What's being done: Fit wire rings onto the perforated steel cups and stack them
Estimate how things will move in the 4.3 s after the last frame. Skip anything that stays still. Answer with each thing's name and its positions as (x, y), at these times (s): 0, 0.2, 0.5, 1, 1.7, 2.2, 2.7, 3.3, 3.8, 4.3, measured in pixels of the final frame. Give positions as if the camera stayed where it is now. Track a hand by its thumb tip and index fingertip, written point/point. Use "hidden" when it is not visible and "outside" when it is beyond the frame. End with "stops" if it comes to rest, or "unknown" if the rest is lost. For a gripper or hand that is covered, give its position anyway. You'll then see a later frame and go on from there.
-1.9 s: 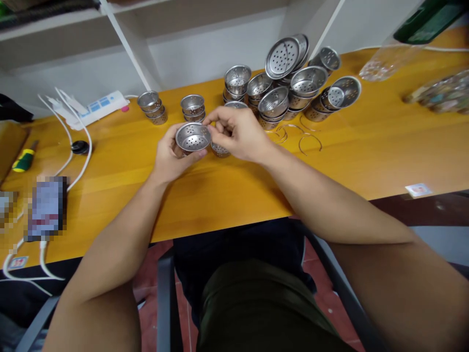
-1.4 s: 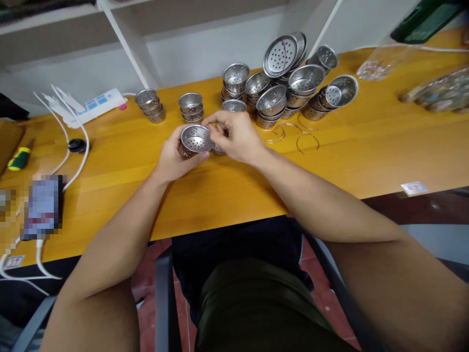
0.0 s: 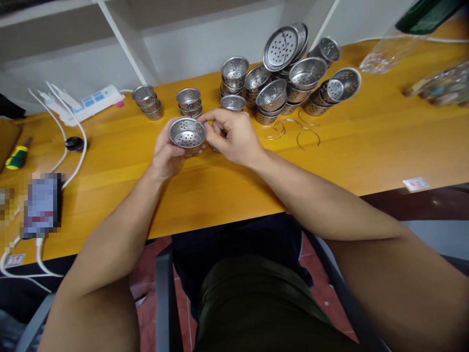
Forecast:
perforated steel cup: (187, 134) (189, 136) (194, 139) (196, 140) (188, 142) (190, 143) stops
thin wire ring: (204, 134) (205, 133) (205, 134) (199, 140) (197, 145) stops
left hand: (182, 149)/(187, 123) (200, 160)/(188, 123) (208, 162)/(191, 127) (212, 161)/(196, 128) (209, 166)/(195, 129) (211, 165)/(197, 126) (210, 165)/(199, 129) (210, 166)/(200, 131) (213, 169)/(201, 132) (213, 164)/(200, 132)
right hand: (195, 130)/(194, 127) (198, 127)/(196, 126) (199, 127)/(198, 128) (193, 130)/(196, 133) (208, 146)/(197, 138) (211, 156)/(212, 142) (209, 158)/(215, 145) (207, 160)/(214, 146) (204, 160)/(211, 145) (204, 161)/(209, 146)

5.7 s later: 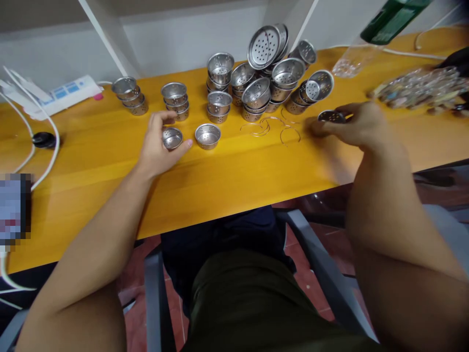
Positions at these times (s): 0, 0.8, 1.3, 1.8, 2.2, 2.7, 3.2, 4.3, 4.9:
perforated steel cup: (330, 120) (314, 124) stops
perforated steel cup: (171, 139) (173, 125) (178, 129) (181, 136) (179, 134) (187, 136) (186, 140) (177, 135) (190, 130)
thin wire ring: hidden (258, 135) (240, 112) (198, 128) (196, 130) (199, 130) (191, 137) (183, 139) hidden
left hand: (192, 146)/(176, 117) (188, 147)/(163, 105) (189, 158)/(174, 116) (197, 160)/(184, 124) (196, 157)/(184, 121) (203, 158)/(189, 123) (208, 158)/(189, 127) (198, 151)/(182, 122) (204, 160)/(184, 115)
right hand: (318, 127)/(327, 124) (265, 136)/(264, 141) (216, 101)/(231, 98) (179, 124)/(192, 121) (178, 130)/(188, 126) (184, 127)/(192, 126) (181, 135)/(188, 128) (183, 141)/(186, 125) (188, 149)/(181, 105)

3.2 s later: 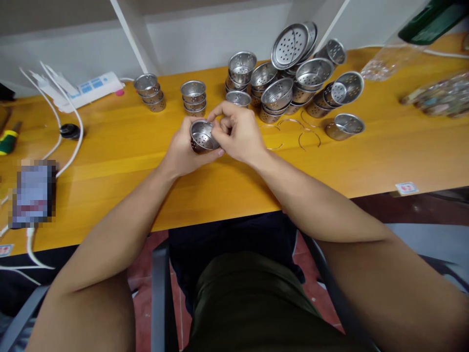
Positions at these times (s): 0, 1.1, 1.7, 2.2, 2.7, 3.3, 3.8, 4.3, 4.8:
perforated steel cup: (204, 137) (195, 131) (210, 127) (379, 112) (371, 115) (359, 120) stops
perforated steel cup: (225, 137) (225, 137) (225, 137) (225, 137) (215, 140) (209, 134) (208, 135) (194, 124) (198, 126)
thin wire ring: (275, 148) (275, 148) (275, 148) (275, 148) (275, 148) (270, 145) (257, 146) (243, 148) (230, 150)
left hand: (223, 156)/(205, 124) (214, 149)/(198, 118) (219, 158)/(201, 112) (222, 163)/(217, 140) (213, 155)/(205, 139) (211, 151)/(204, 122) (216, 151)/(204, 123) (209, 139)/(191, 114) (210, 144)/(195, 115)
right hand: (198, 132)/(205, 125) (201, 138)/(204, 122) (205, 146)/(201, 102) (363, 121)/(380, 102) unknown

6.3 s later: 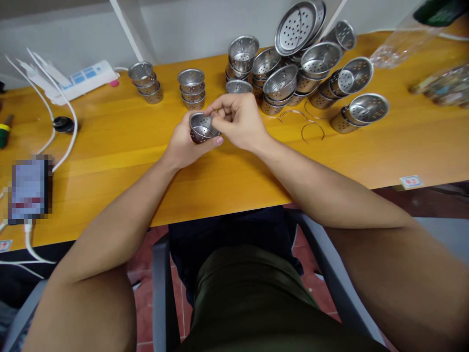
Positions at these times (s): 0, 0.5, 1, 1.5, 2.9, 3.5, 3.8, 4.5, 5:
perforated steel cup: (203, 128) (202, 131) (203, 130) (203, 130) (391, 95) (383, 99) stops
perforated steel cup: (191, 79) (191, 79) (191, 79) (191, 79) (191, 79) (191, 79) (191, 79) (185, 110) (199, 118)
perforated steel cup: (192, 92) (192, 92) (192, 92) (192, 92) (192, 92) (192, 92) (192, 92) (186, 122) (197, 132)
perforated steel cup: (194, 103) (194, 103) (194, 103) (194, 103) (194, 103) (194, 103) (194, 103) (186, 128) (196, 138)
left hand: (218, 143)/(207, 118) (215, 150)/(208, 119) (216, 148)/(209, 119) (216, 148)/(209, 118) (211, 142)/(200, 108) (206, 139)/(198, 110) (203, 137)/(194, 109) (200, 136)/(179, 103) (212, 148)/(205, 115)
right hand: (198, 120)/(205, 119) (199, 144)/(211, 129) (198, 143)/(213, 130) (200, 146)/(213, 131) (346, 110)/(378, 99) (354, 120)/(368, 107) (352, 94)/(405, 42) (180, 129)/(195, 117) (202, 144)/(214, 132)

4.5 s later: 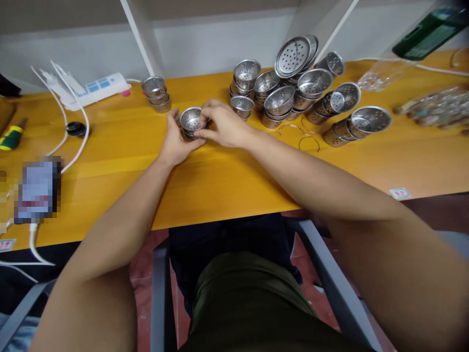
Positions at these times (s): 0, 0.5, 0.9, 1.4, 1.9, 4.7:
perforated steel cup: (192, 120) (206, 129) (209, 131) (213, 126) (221, 132) (225, 138)
perforated steel cup: (192, 131) (203, 141) (205, 141) (205, 142) (192, 124) (209, 116)
perforated steel cup: (193, 137) (202, 146) (203, 147) (203, 149) (191, 136) (199, 131)
thin wire ring: (290, 128) (290, 128) (290, 128) (290, 128) (290, 128) (266, 145)
left hand: (205, 145)/(186, 113) (217, 156)/(210, 126) (217, 156)/(212, 129) (217, 156)/(212, 136) (208, 149)/(188, 111) (210, 148)/(196, 121)
right hand: (187, 138)/(201, 127) (208, 152)/(219, 142) (211, 151)/(221, 142) (218, 146)/(225, 136) (217, 144)/(228, 138) (273, 143)/(269, 148)

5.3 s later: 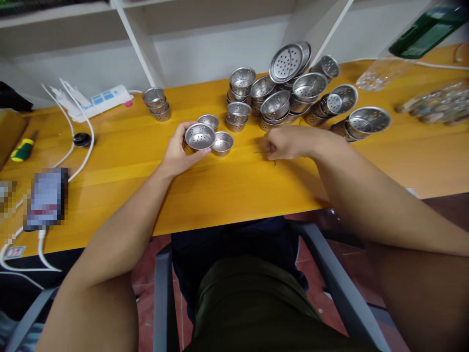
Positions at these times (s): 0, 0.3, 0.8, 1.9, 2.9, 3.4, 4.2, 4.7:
thin wire ring: (267, 154) (262, 156) (255, 135) (218, 137) (206, 148) (205, 147) (215, 147) (219, 145)
left hand: (210, 154)/(198, 127) (212, 156)/(198, 129) (210, 154)/(193, 128) (214, 158)/(199, 129) (216, 163)/(203, 133) (218, 160)/(199, 131) (216, 163)/(199, 128) (208, 162)/(201, 128)
right hand: (270, 154)/(273, 156) (269, 159)/(273, 158) (246, 147)/(249, 138) (212, 133)/(205, 131) (213, 157)/(214, 153) (207, 154)/(212, 152) (216, 155)/(218, 152) (221, 156)/(222, 151)

